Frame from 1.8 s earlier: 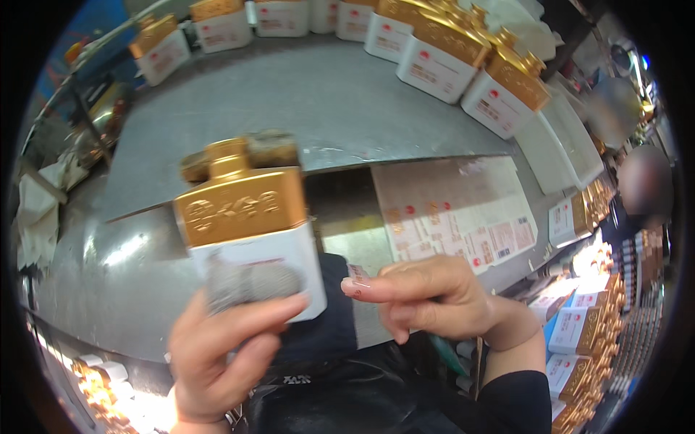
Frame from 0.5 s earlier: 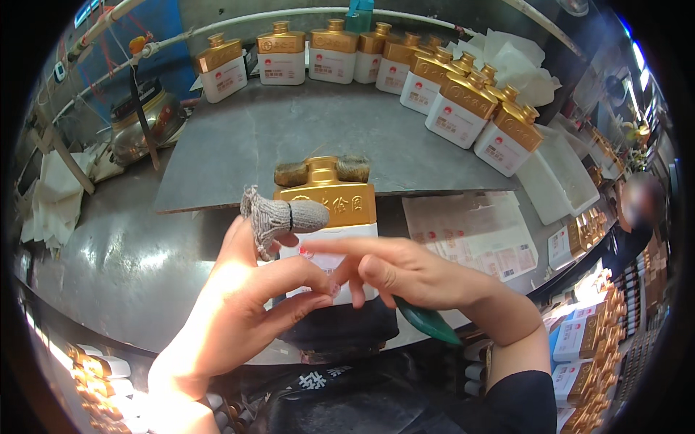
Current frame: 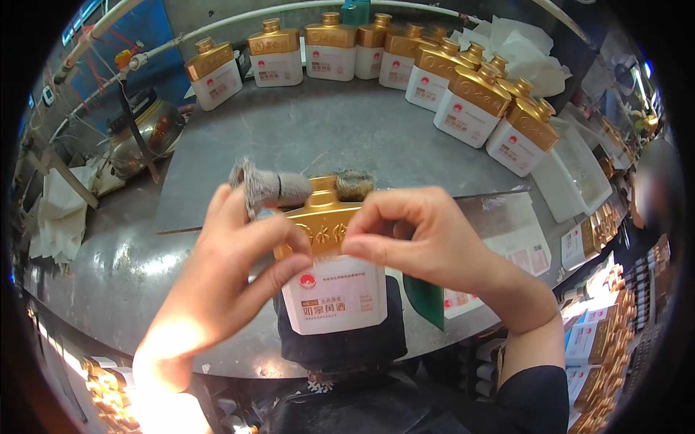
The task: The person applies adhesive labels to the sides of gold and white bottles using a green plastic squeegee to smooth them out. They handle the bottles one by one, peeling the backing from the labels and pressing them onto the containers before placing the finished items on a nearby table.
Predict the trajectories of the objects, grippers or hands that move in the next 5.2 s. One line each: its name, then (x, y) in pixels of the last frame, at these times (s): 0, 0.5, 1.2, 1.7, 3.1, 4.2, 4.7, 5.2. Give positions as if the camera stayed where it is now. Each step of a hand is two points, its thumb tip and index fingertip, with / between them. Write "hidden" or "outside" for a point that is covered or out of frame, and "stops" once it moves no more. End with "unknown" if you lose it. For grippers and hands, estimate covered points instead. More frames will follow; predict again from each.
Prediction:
gold and white bottle: (329, 260) (329, 260) (329, 260) (326, 256) (328, 258) (361, 59) (364, 63) (367, 68)
green plastic squeegee: (426, 298) (401, 253) (421, 231) (426, 238) (409, 232) (412, 56) (455, 102) (497, 161)
small clear label strip: (328, 256) (315, 205) hidden hidden hidden hidden hidden hidden
left hand: (299, 267)/(287, 251) (292, 209)/(281, 200) (273, 193)/(268, 172) (277, 207)/(275, 198) (278, 210)/(282, 198) (155, 329)/(171, 323) (210, 402)/(203, 395) (116, 373)/(106, 375)
right hand: (347, 246)/(351, 247) (336, 203)/(352, 204) (360, 183)/(357, 169) (373, 187)/(366, 173) (345, 174)/(343, 172) (365, 33)/(375, 36) unknown

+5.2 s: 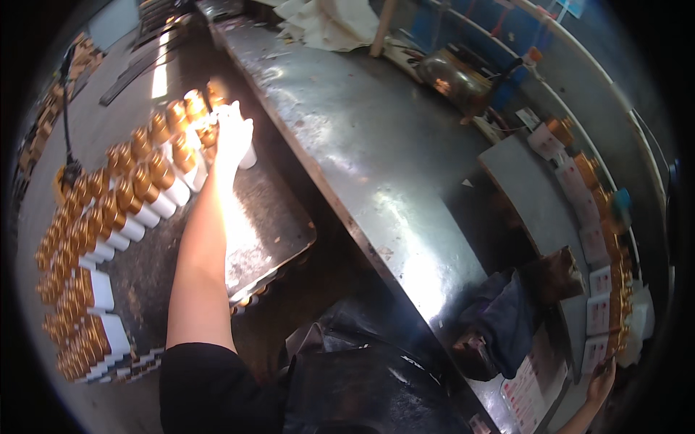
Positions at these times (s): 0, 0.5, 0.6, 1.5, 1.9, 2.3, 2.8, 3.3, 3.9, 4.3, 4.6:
gold and white bottle: (241, 139) (262, 159) (287, 188) (565, 305) (538, 297) (529, 284) (519, 278) (555, 294) stops
green plastic squeegee: (589, 347) (566, 392) (567, 397) (524, 360) (513, 426) outside outside (553, 417) (557, 345) (544, 353) (543, 355)
clear label with barcode: hidden hidden hidden hidden (545, 417) (530, 421) (533, 420) (570, 393) (548, 306) stops
left hand: (241, 128)/(230, 116) (276, 97)/(261, 87) (293, 102)/(283, 89) (549, 258)/(552, 225) (519, 259)/(513, 249) (517, 237)/(514, 230) (522, 211)/(515, 189) (488, 332)/(527, 315) (524, 319)/(547, 256) (549, 290)/(552, 244) (547, 295)/(552, 246)
right hand: (618, 350)/(616, 341) (577, 393)/(580, 382) (583, 395)/(580, 388) (546, 312)/(533, 309) (534, 405)/(534, 401) outside/(524, 432) (532, 427)/(531, 432) (572, 394)/(573, 396) (564, 312)/(573, 305) (549, 315)/(575, 298) (547, 319)/(573, 299)

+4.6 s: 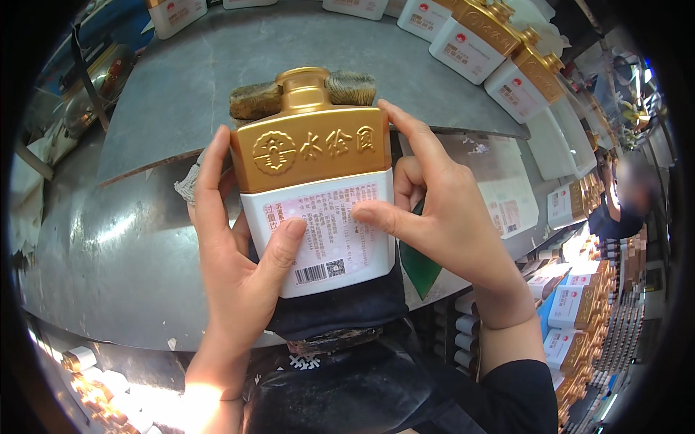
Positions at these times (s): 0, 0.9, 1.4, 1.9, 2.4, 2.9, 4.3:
green plastic squeegee: (419, 266) (422, 270) (417, 266) (417, 261) (299, 207) (307, 223) hidden
left hand: (299, 218)/(224, 139) (308, 239)/(225, 141) (301, 235)/(226, 142) (289, 227)/(229, 142) (312, 270)/(240, 181) (154, 296)/(140, 271) (156, 307)/(146, 292)
right hand: (365, 209)/(389, 112) (365, 216)/(390, 113) (365, 208)/(388, 113) (365, 198)/(385, 117) (324, 173)/(297, 130) (353, 260)/(337, 257) (382, 247)/(374, 253)

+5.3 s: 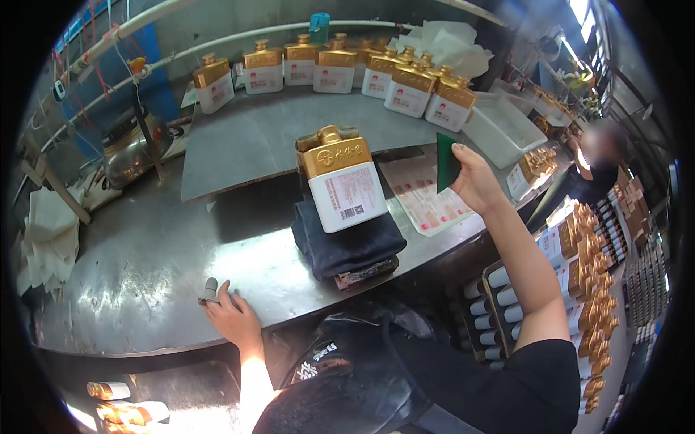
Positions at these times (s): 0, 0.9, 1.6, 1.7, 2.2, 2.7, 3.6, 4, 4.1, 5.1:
gold and white bottle: (341, 179) (341, 179) (333, 177) (330, 187) (303, 213) (302, 218) (340, 176) stops
green plastic squeegee: (446, 163) (340, 118) (375, 138) (377, 144) (454, 218) (430, 177) (443, 212) (411, 213) (403, 213) (401, 224)
clear label with red logo: hidden hidden hidden hidden (423, 185) (409, 172) (388, 201) (360, 195) (353, 192) (348, 193)
left hand: (233, 297)/(225, 283) (220, 318)/(216, 308) (342, 237)/(320, 202) (344, 240)/(343, 199) (263, 225)/(241, 210) (258, 230)/(245, 214) (379, 217)/(341, 192) (337, 200)/(329, 208) (328, 198)/(320, 203) (338, 204)/(289, 174)
right hand: (455, 143)/(441, 143) (351, 117)/(343, 102) (336, 114)/(322, 117) (351, 115)/(339, 119) (445, 195)/(436, 188) (416, 161)/(417, 155) (404, 190)/(400, 193) (369, 184)/(371, 190) (364, 181)/(368, 187) (366, 207)/(370, 161)

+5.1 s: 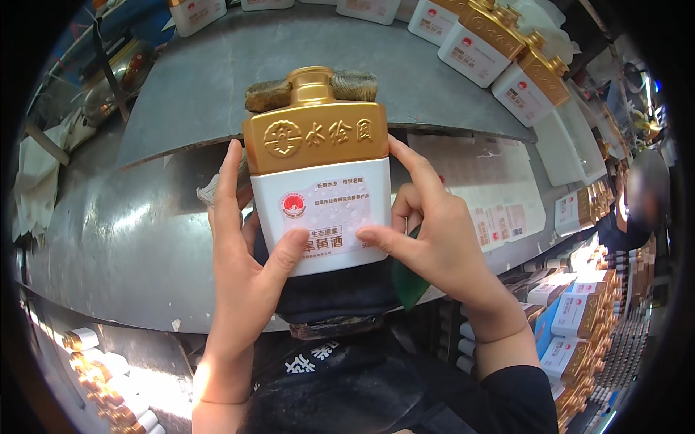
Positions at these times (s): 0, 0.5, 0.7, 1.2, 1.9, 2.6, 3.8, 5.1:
gold and white bottle: (319, 176) (321, 175) (321, 176) (321, 176) (295, 181) (222, 194) (320, 176) (264, 194)
green plastic squeegee: (409, 282) (403, 282) (416, 291) (421, 313) (465, 289) (479, 258) (468, 266) (540, 228)
clear label with red logo: (325, 217) (326, 217) (328, 217) (328, 217) (328, 217) (328, 217) (328, 217) (535, 191)
left hand: (306, 227)/(236, 150) (304, 221)/(240, 148) (261, 217)/(225, 158) (225, 234)/(210, 188) (185, 225)/(179, 187) (151, 214)/(139, 189) (264, 233)/(224, 172) (175, 222)/(165, 201)
right hand: (361, 233)/(394, 145) (363, 226)/(392, 143) (382, 231)/(398, 164) (399, 258)/(395, 237) (456, 244)/(454, 221) (478, 218)/(470, 193) (441, 216)/(440, 193) (537, 194)/(540, 187)

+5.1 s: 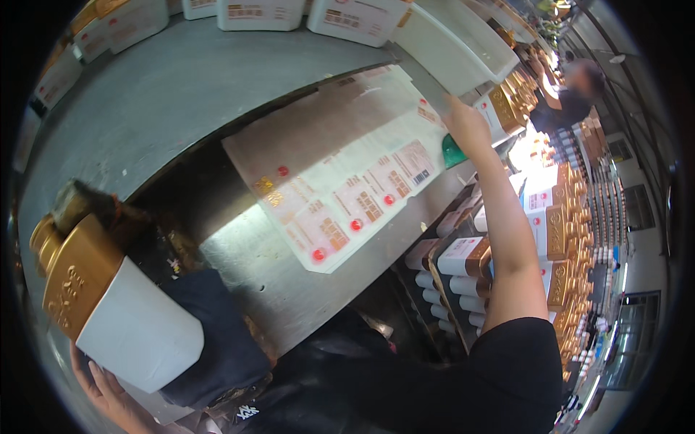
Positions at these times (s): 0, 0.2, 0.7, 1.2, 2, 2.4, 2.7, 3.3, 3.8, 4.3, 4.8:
gold and white bottle: (117, 304) (110, 310) (104, 291) (113, 285) (129, 281) (131, 281) (126, 284) (126, 280) (124, 282) (126, 269) (125, 268)
green plastic squeegee: (453, 151) (433, 230) (418, 289) (409, 307) (225, 368) (233, 365) (226, 368) (236, 366) (237, 364) (248, 366) (236, 368)
clear label with red logo: (359, 204) (359, 204) (370, 242) (350, 296) (114, 375) (114, 367) (111, 370) (118, 361) (122, 362) (134, 354) (133, 348)
left hand: (86, 368)/(74, 350) (97, 363)/(78, 347) (90, 376)/(75, 349) (116, 391)/(94, 364) (154, 365)/(71, 310) (118, 345)/(60, 302) (113, 358)/(58, 304) (130, 367)/(60, 304) (136, 368)/(62, 306) (144, 351)/(136, 321) (144, 351)/(138, 315)
right hand: (434, 113)/(436, 104) (399, 191)/(385, 171) (389, 270)/(380, 240) (361, 268)/(356, 262) (158, 325)/(131, 210) (162, 323)/(138, 206) (157, 327)/(131, 211) (170, 334)/(136, 218) (160, 317)/(138, 219) (241, 352)/(248, 330) (226, 357)/(239, 337)

